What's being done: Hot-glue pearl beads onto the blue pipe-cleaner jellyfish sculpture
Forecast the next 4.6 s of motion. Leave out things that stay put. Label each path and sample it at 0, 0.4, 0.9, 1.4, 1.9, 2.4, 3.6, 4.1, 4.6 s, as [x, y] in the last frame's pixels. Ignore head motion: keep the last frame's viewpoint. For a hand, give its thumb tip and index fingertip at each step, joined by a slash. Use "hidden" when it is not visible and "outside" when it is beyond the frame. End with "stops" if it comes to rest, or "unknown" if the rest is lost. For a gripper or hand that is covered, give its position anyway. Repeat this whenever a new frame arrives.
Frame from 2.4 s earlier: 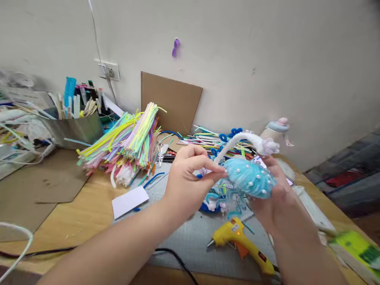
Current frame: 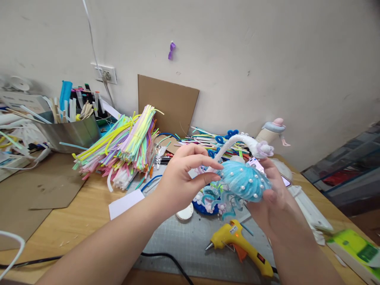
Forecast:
yellow hot glue gun: [237, 239] [237, 239] [237, 239] [237, 239] [237, 239] [235, 236] [281, 263] [250, 223] [249, 223]
left hand: [222, 177]/[224, 170] [211, 164]/[210, 170] [205, 170]/[204, 176] [204, 171]/[205, 176] [182, 187]/[178, 188] [182, 199]/[187, 198] [201, 198]/[197, 200] [201, 198]/[198, 198] [204, 204]/[204, 204]
right hand: [267, 187]/[257, 153] [261, 184]/[259, 153] [253, 188]/[265, 151] [252, 188]/[266, 152] [286, 195]/[284, 173] [243, 251]/[235, 237] [253, 258]/[249, 266] [243, 245]/[229, 227] [245, 244]/[229, 225]

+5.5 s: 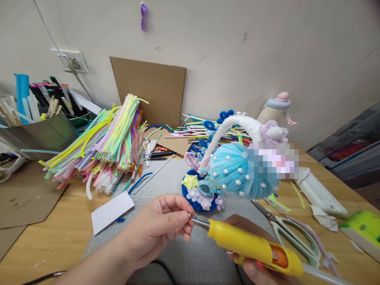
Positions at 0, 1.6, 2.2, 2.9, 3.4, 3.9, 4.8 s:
yellow hot glue gun: [252, 247] hidden [256, 254] [253, 251] [255, 254] [242, 239] [251, 252]
small white pearl bead: [190, 215] [192, 221] [192, 222] [191, 220] [191, 220] [169, 184] [168, 180]
left hand: [191, 215]/[191, 214] [194, 221]/[191, 221] [195, 222]/[191, 222] [194, 220]/[190, 220] [193, 218]/[189, 219] [170, 183]/[168, 182] [169, 182]/[168, 180]

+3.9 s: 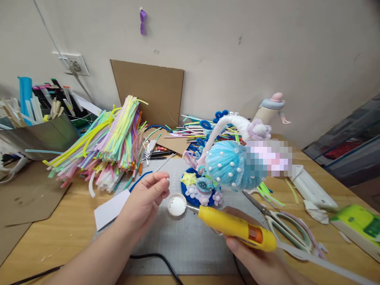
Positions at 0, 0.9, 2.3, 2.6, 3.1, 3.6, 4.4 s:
blue pipe-cleaner jellyfish sculpture: [223, 165] [223, 165] [225, 174] [226, 174] [227, 175] [227, 175] [226, 170]
yellow hot glue gun: [235, 227] [243, 239] stops
left hand: [169, 179]/[167, 178] [168, 178]/[167, 176] [212, 165]/[216, 166] [211, 163]/[220, 167] [213, 163]/[222, 169] [210, 161]/[216, 164] [200, 157]/[202, 153]
right hand: [225, 241]/[219, 231] [273, 233]/[373, 162] [240, 197]/[258, 135] [238, 196]/[260, 134] [243, 201]/[263, 135] [248, 202]/[266, 135] [245, 198]/[270, 132]

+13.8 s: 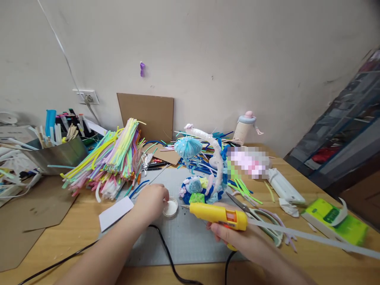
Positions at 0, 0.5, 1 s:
yellow hot glue gun: [218, 215] [222, 219] [211, 246]
left hand: [164, 202]/[168, 203] [168, 199]/[170, 204] [174, 184]/[173, 184]
right hand: [211, 223]/[208, 222] [217, 231]/[210, 228] [204, 267]/[198, 251]

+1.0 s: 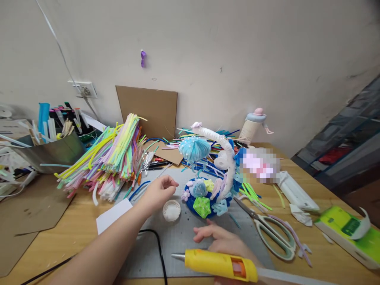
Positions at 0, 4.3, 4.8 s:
yellow hot glue gun: [221, 265] [230, 246] [227, 243]
left hand: [177, 188]/[175, 188] [180, 220]/[176, 219] [178, 217]/[175, 215]
right hand: outside/[205, 269] [209, 262]/[204, 254] unknown

